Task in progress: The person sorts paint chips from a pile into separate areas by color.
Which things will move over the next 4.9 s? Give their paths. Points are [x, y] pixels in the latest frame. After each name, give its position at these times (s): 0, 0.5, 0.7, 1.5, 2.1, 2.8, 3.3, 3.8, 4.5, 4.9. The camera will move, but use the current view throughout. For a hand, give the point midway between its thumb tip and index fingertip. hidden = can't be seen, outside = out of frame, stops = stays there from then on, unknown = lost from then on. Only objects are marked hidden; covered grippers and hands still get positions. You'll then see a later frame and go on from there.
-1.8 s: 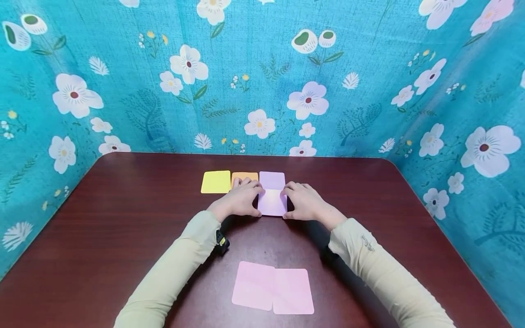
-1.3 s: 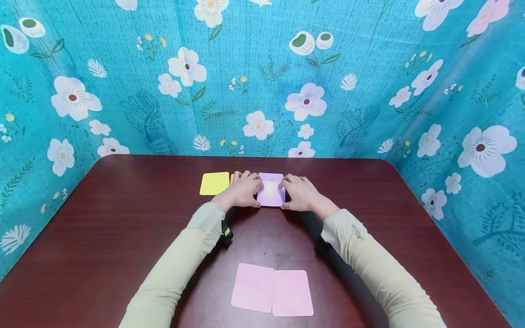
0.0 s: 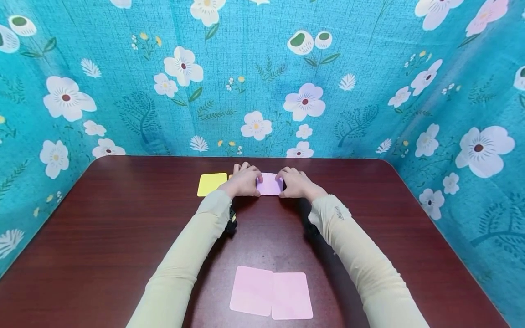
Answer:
left hand: [266, 190] [265, 190] [265, 190] [261, 190] [257, 200] [259, 215] [257, 233] [256, 250] [250, 285] [249, 291]
right hand: [282, 188] [282, 188] [282, 187] [283, 194] [285, 208] [281, 226] [278, 243] [276, 263] [270, 283] [268, 288]

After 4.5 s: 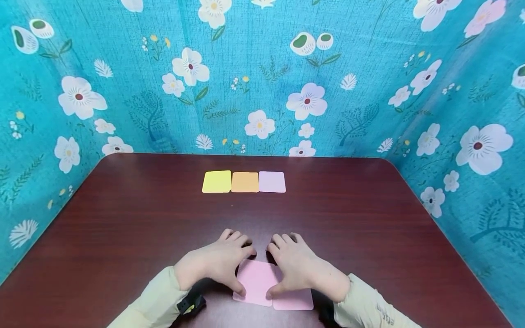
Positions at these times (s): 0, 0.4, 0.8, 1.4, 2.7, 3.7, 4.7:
pink paint chip: [254, 283] [255, 284] [257, 279] [258, 263] [271, 219] [275, 208] [275, 209]
left hand: [254, 276] [252, 282] [252, 278] [255, 263] [265, 221] [269, 212] [271, 216]
right hand: [272, 274] [270, 279] [272, 278] [275, 267] [286, 219] [289, 210] [292, 217]

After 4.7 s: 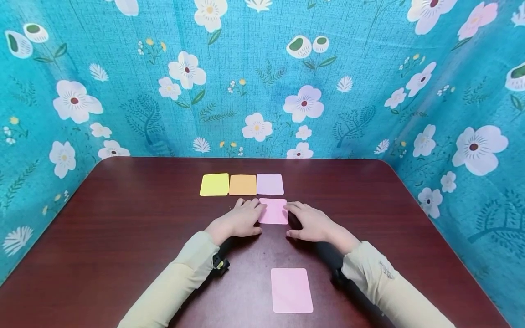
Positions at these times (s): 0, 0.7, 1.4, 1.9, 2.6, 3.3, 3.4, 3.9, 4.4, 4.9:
left hand: [269, 219] [277, 250] [271, 237] [284, 281] [286, 297] [285, 293] [285, 294] [284, 294] [285, 293] [283, 286]
right hand: [290, 219] [296, 250] [298, 253] [300, 272] [305, 293] [303, 292] [303, 293] [301, 294] [301, 294] [300, 288]

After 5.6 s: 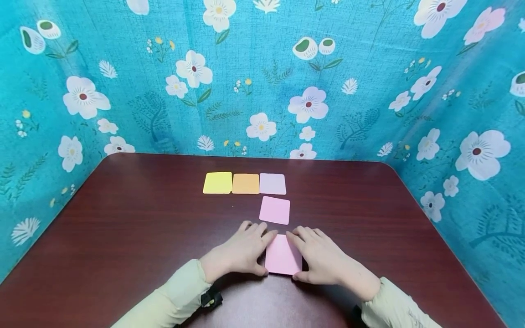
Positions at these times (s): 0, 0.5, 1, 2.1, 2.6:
pink paint chip: [283, 254] [277, 229] [276, 213] stops
left hand: [277, 253] [270, 228] [272, 212] stops
right hand: [294, 254] [288, 231] [288, 215] stops

